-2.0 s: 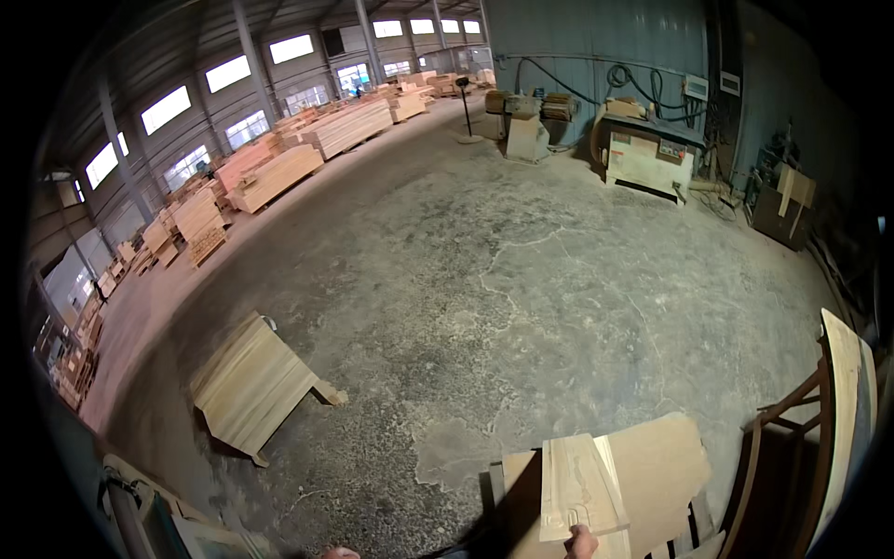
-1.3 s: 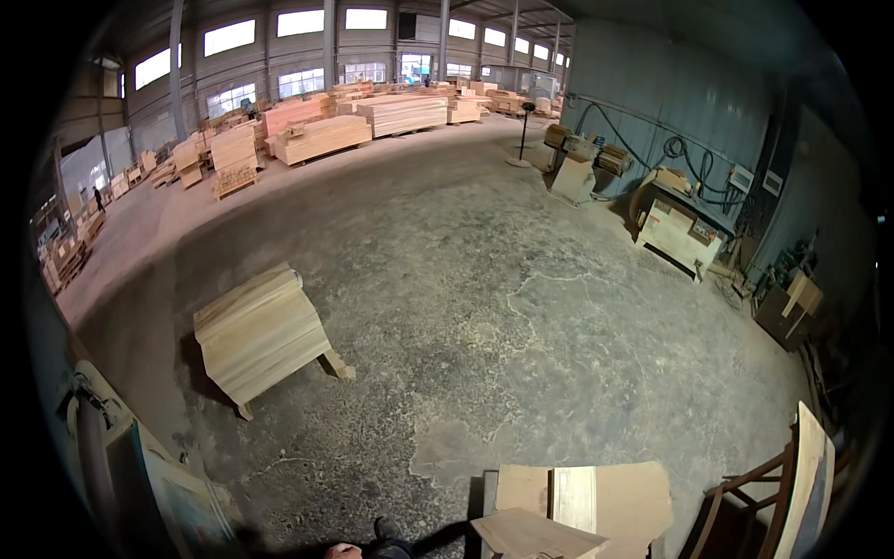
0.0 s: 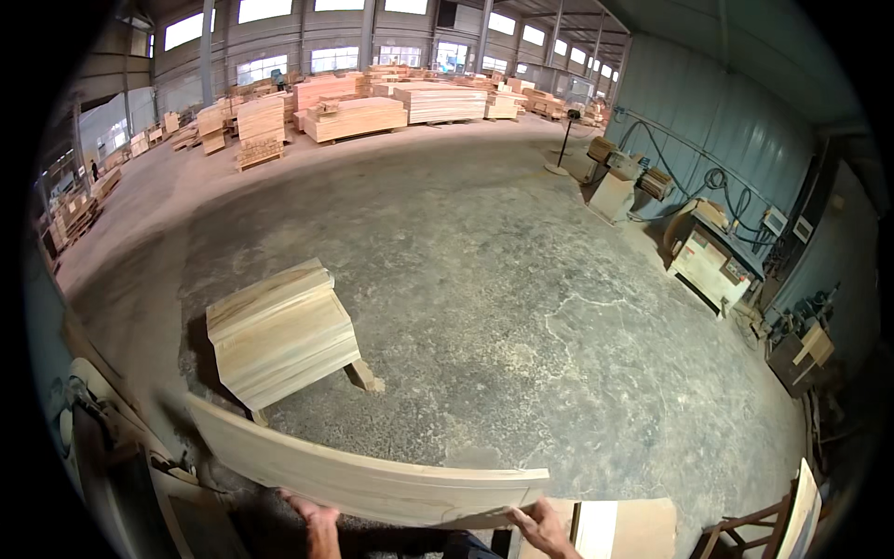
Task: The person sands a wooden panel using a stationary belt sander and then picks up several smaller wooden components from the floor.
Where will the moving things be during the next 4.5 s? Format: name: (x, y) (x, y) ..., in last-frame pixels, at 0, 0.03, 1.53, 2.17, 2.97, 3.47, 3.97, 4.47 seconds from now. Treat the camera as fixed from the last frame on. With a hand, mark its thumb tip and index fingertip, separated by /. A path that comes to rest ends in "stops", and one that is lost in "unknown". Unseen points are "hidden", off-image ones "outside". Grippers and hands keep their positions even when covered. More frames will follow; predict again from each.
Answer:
long wooden panel with outline marking: (366, 484) (362, 484) (319, 497) outside outside outside hidden hidden
left hand: (282, 480)/(298, 461) (275, 480)/(291, 460) (211, 530)/(213, 525) outside unknown
right hand: (512, 513)/(516, 509) (507, 507)/(512, 500) (353, 444)/(345, 437) (273, 479)/(274, 463) (203, 489)/(207, 485) (143, 465)/(153, 472) (86, 446)/(100, 466) (105, 472)/(107, 472)

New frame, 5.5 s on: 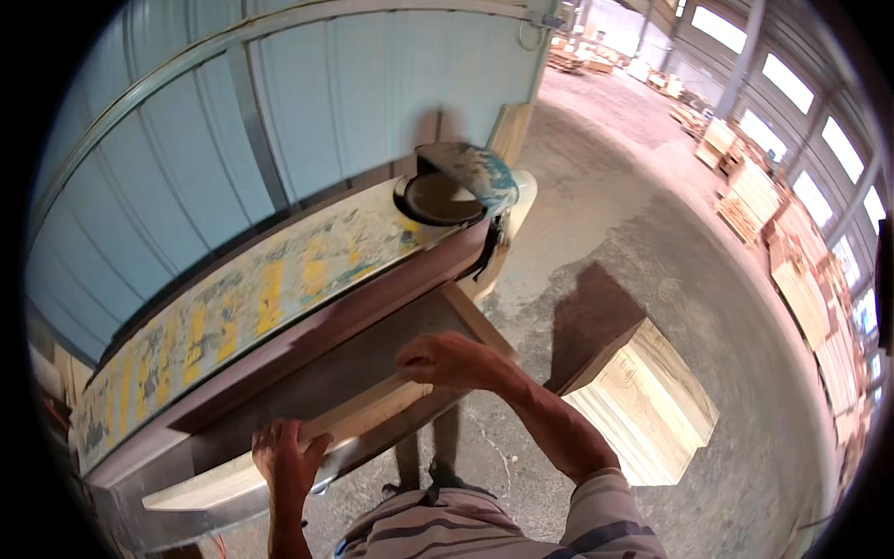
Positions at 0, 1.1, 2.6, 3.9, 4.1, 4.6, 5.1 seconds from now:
long wooden panel with outline marking: (319, 433) (314, 437) (314, 435) (272, 459) (278, 457) (262, 469) (269, 464)
left hand: (326, 443)/(301, 432) (330, 441)/(306, 429) (333, 440)/(308, 431) (319, 443)/(295, 423) (245, 461)/(229, 451) (245, 462)/(243, 460) (231, 472)/(223, 469)
right hand: (412, 373)/(407, 364) (531, 317)/(522, 322) (420, 364)/(424, 359) (339, 433)/(332, 408) (342, 431)/(335, 408) stops

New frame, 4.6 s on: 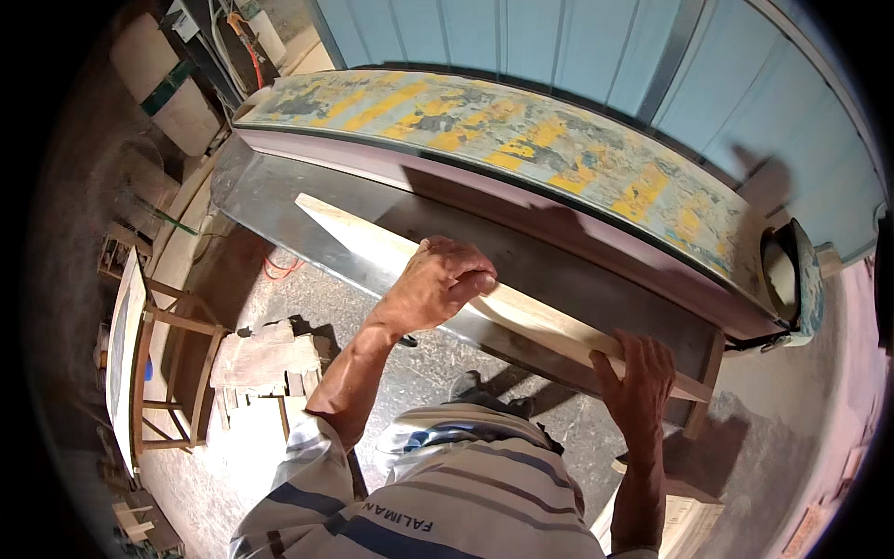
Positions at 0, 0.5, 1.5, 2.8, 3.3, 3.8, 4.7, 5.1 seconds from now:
long wooden panel with outline marking: (496, 305) (497, 302) (507, 316) (530, 315) (527, 316) (522, 315) (541, 293) (540, 294)
left hand: (489, 283)/(487, 279) (468, 278)/(462, 267) (294, 215)/(317, 206) (356, 253)/(339, 243) (354, 290)/(345, 286) (361, 284)/(347, 284) (388, 261)/(364, 262) (371, 257)/(354, 255)
right hand: (603, 355)/(623, 336) (603, 356)/(624, 338) (657, 393)/(686, 376) (669, 386)/(670, 388) (658, 397)/(663, 397) (666, 391)/(667, 388) (689, 372)/(682, 368) (673, 369)/(669, 368)

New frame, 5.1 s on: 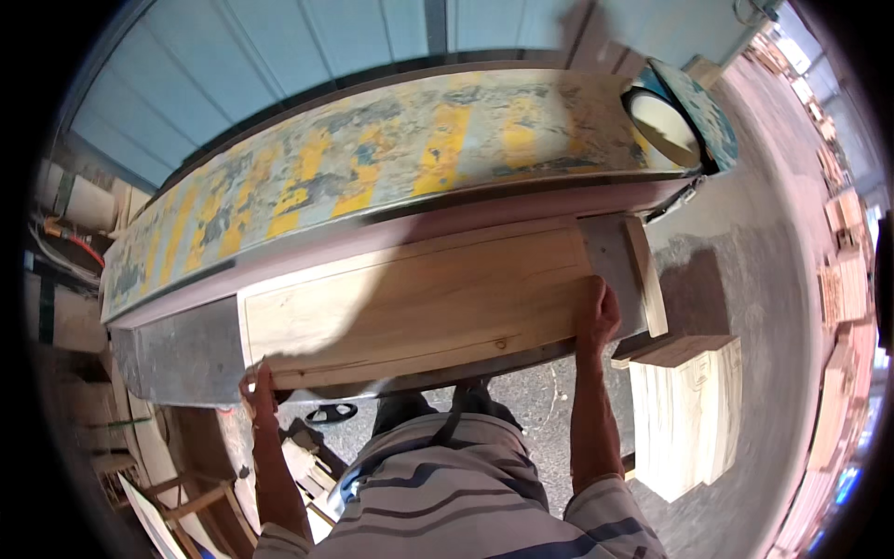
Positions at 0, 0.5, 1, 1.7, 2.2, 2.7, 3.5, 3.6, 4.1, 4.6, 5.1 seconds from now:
long wooden panel with outline marking: (416, 303) (383, 308) (442, 297) (427, 299) (423, 304) (413, 308) (404, 309) (419, 310) (415, 312) (420, 307) (388, 311)
left hand: (263, 368)/(253, 373) (235, 369)/(231, 372) (269, 365)/(259, 368) (262, 366)/(254, 368) (264, 370)/(253, 373) (271, 370)/(261, 374) (254, 374)/(248, 376) (265, 374)/(255, 376) (263, 369)/(256, 370) (264, 369)/(259, 372) (238, 372)/(239, 375)
right hand: (597, 284)/(593, 282) (549, 296)/(552, 291) (610, 278)/(607, 279) (600, 280)/(599, 280) (602, 285)/(593, 284) (611, 277)/(601, 275) (592, 286)/(587, 285) (608, 282)/(600, 281) (610, 280)/(601, 278) (615, 279)/(604, 280) (572, 288)/(566, 287)

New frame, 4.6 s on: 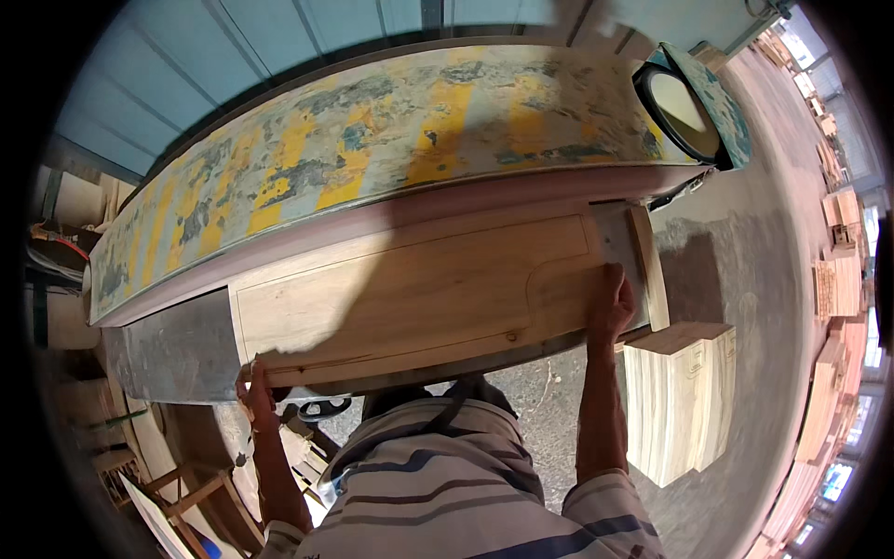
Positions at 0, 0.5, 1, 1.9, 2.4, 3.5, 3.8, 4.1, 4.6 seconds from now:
long wooden panel with outline marking: (416, 296) (382, 301) (367, 358) (355, 339) (342, 360) (420, 330) (424, 320) (419, 336) (410, 317)
left hand: (256, 363)/(250, 366) (230, 366)/(230, 369) (219, 420)/(225, 426) (199, 366)/(207, 350) (174, 396)/(179, 369) (164, 389)/(173, 372) (160, 387)/(167, 366) (174, 391)/(179, 365) (204, 378)/(201, 361)
right hand: (619, 270)/(607, 269) (575, 279)/(569, 276) (540, 330)/(542, 318) (638, 292)/(639, 269) (633, 289)/(639, 273) (529, 365)/(531, 332) (654, 323)/(677, 298) (601, 313)/(612, 280) (587, 298)/(594, 280)

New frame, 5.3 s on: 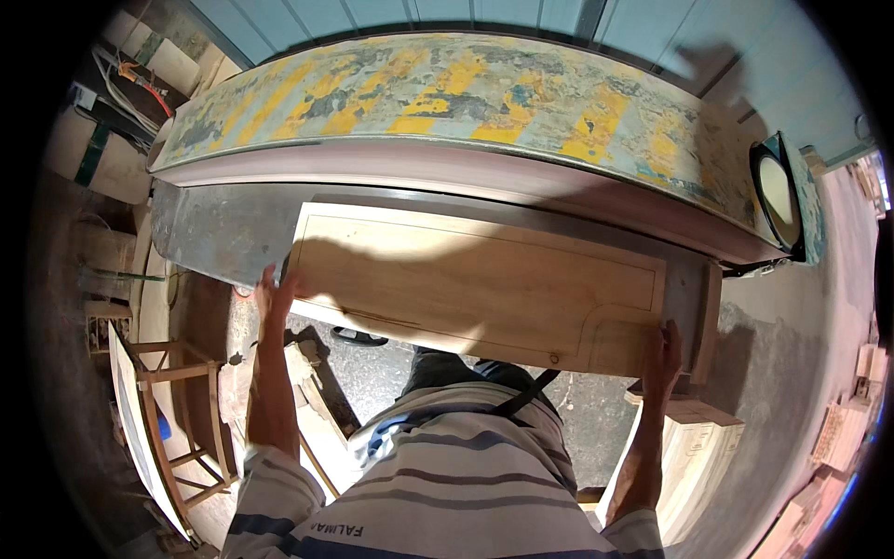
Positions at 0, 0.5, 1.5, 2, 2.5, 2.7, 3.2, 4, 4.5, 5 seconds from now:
long wooden panel with outline marking: (478, 285) (480, 276) (485, 262) (459, 251) (516, 263) (517, 262) (477, 255) (503, 260) stops
left hand: (293, 272)/(277, 268) (303, 284)/(292, 285) (300, 272)/(296, 271) (265, 260)/(265, 263) (305, 267)/(297, 269) (307, 268)/(301, 273) (280, 262)/(281, 266) (321, 269)/(309, 269) (304, 266)/(301, 270) (311, 270)/(298, 267)
right hand: (656, 332)/(667, 322) (666, 326)/(666, 316) (668, 313)/(663, 308) (615, 304)/(618, 298) (680, 313)/(673, 310) (681, 311)/(675, 310) (638, 305)/(635, 300) (686, 316)/(691, 312) (682, 314)/(676, 309) (686, 315)/(680, 308)

